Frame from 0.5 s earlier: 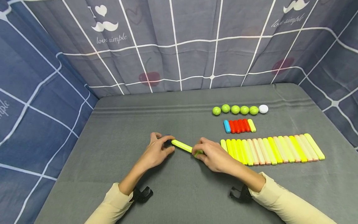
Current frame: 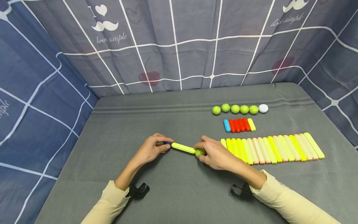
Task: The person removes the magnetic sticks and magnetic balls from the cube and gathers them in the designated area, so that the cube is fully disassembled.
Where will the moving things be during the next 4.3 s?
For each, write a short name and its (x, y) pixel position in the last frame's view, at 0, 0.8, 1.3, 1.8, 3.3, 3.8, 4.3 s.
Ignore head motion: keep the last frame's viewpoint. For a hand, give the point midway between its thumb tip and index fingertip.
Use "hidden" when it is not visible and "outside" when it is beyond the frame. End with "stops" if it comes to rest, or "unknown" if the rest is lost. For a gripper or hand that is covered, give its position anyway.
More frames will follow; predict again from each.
long yellow magnetic stick: (183, 148) (183, 148) (183, 149) (183, 148) (180, 149) (190, 147) (208, 152)
green magnetic ball: (200, 152) (201, 148) (206, 115) stops
right hand: (195, 156) (197, 151) (203, 115) (204, 110) (179, 149) (186, 144) (203, 149)

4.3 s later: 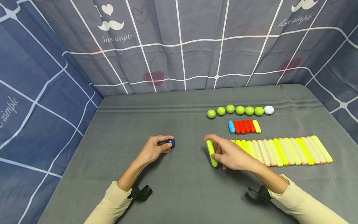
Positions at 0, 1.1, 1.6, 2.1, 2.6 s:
dark blue magnetic ball: (171, 143) (171, 143) (171, 144) (182, 132) (202, 114)
long yellow magnetic stick: (212, 153) (224, 153) stops
left hand: (170, 143) (171, 144) (171, 144) (180, 131) (202, 113)
right hand: (208, 150) (218, 147) (220, 153) stops

